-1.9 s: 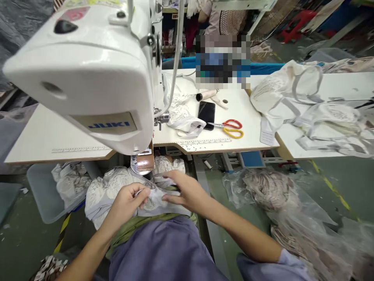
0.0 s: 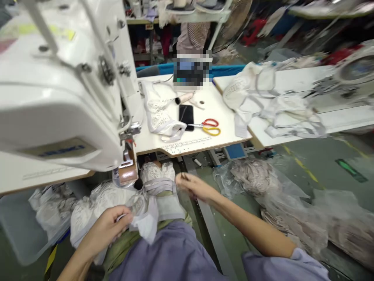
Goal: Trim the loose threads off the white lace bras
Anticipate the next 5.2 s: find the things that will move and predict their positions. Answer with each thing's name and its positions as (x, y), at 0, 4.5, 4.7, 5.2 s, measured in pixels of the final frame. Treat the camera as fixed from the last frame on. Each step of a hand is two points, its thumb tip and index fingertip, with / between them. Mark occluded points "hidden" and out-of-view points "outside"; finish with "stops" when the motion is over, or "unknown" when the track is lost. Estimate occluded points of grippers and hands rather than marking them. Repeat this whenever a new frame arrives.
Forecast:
white lace bra: (146, 217) (124, 196) (122, 193) (121, 191)
pink thread snips: (186, 178) (199, 136) stops
left hand: (138, 212)/(134, 223) (126, 199)/(105, 181) (127, 200)/(105, 181) (130, 201)/(110, 182)
right hand: (178, 176)/(181, 181) (143, 155)/(145, 154) (146, 159)/(148, 162) (136, 173)/(141, 171)

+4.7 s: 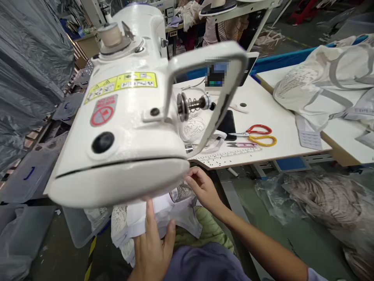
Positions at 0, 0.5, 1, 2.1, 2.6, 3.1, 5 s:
white lace bra: (164, 212) (163, 210) (157, 207) (191, 228) (188, 238) (188, 236) (164, 213)
left hand: (167, 219)/(148, 198) (170, 221)/(151, 198) (174, 226)/(154, 202) (187, 249)/(190, 256) (182, 256)/(188, 269) (182, 256)/(189, 267) (185, 237)/(158, 209)
right hand: (186, 176)/(187, 179) (179, 194)/(182, 190) (172, 202)/(178, 195) (201, 251)/(201, 252) (202, 259)/(196, 263) (199, 255)/(194, 255) (178, 192)/(182, 202)

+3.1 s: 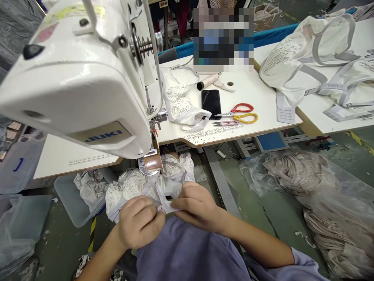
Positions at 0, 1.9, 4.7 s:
white lace bra: (166, 195) (147, 181) (161, 179)
left hand: (160, 210)/(165, 216) (166, 199)/(141, 178) (148, 185)/(141, 166)
right hand: (175, 209)/(170, 208) (158, 162)/(162, 170) (149, 144)/(149, 142)

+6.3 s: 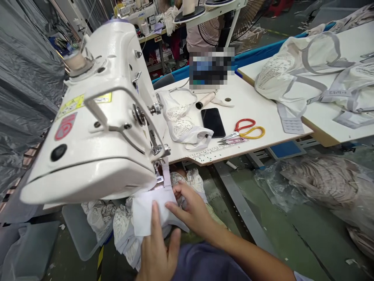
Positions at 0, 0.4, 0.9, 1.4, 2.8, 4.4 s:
white lace bra: (155, 209) (197, 225) (188, 231) (181, 239) (186, 197) (186, 186)
white lace bra: hidden hidden hidden hidden (132, 228) (142, 257)
left hand: (171, 228)/(153, 203) (179, 255)/(183, 232) (182, 242)/(186, 249) (178, 250)/(184, 263) (168, 213)/(171, 205) (104, 257)/(103, 245)
right hand: (167, 201)/(172, 199) (193, 212)/(192, 218) (196, 239)/(194, 240) (196, 250)/(189, 253) (212, 187)/(218, 177) (177, 253)/(180, 249)

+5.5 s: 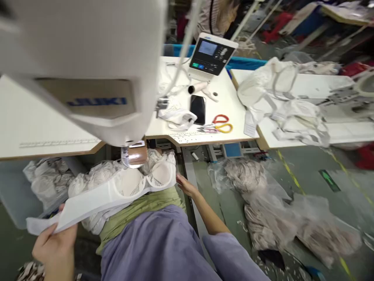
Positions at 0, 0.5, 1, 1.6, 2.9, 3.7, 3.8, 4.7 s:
white lace bra: (131, 184) (130, 184) (146, 177) (173, 192) (158, 187) (161, 180) (160, 179) (152, 172)
red and yellow scissors: (216, 125) (216, 125) (216, 125) (216, 125) (216, 125) (216, 125) (216, 125) (247, 145)
right hand: (177, 173)/(175, 175) (177, 161)/(175, 161) (193, 169)/(190, 171) (180, 191)/(176, 192) (165, 183)/(165, 180) (188, 136)/(186, 139) (188, 136)/(186, 139) (260, 141)/(250, 144)

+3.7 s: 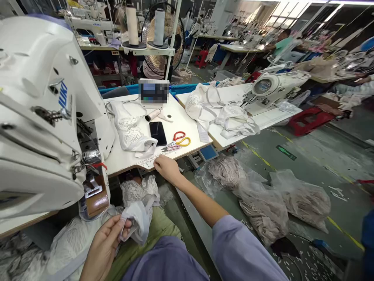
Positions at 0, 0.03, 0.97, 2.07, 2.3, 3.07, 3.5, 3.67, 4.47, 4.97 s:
white lace bra: (137, 219) (137, 218) (124, 215) (116, 223) (118, 220) (122, 222) (121, 220) (120, 220) (113, 227) (106, 232)
red and yellow scissors: (177, 141) (177, 141) (202, 156) (144, 236) (145, 235) (147, 235) (148, 234) (146, 233) (182, 169) (179, 138)
left hand: (126, 217)/(128, 219) (125, 217)/(127, 218) (116, 227)/(115, 224) (112, 231)/(116, 231) (115, 231)/(118, 228) (117, 234)/(121, 232) (118, 234)/(122, 233) (117, 233)/(120, 233) (107, 229)/(109, 230) (95, 234)/(89, 233)
right hand: (154, 163)/(154, 165) (154, 163)/(154, 166) (199, 156)/(198, 158) (150, 252)/(132, 225) (147, 248)/(132, 223) (144, 241)/(132, 223) (146, 240)/(135, 224) (144, 240)/(135, 224) (180, 174)/(179, 163) (168, 153)/(167, 149)

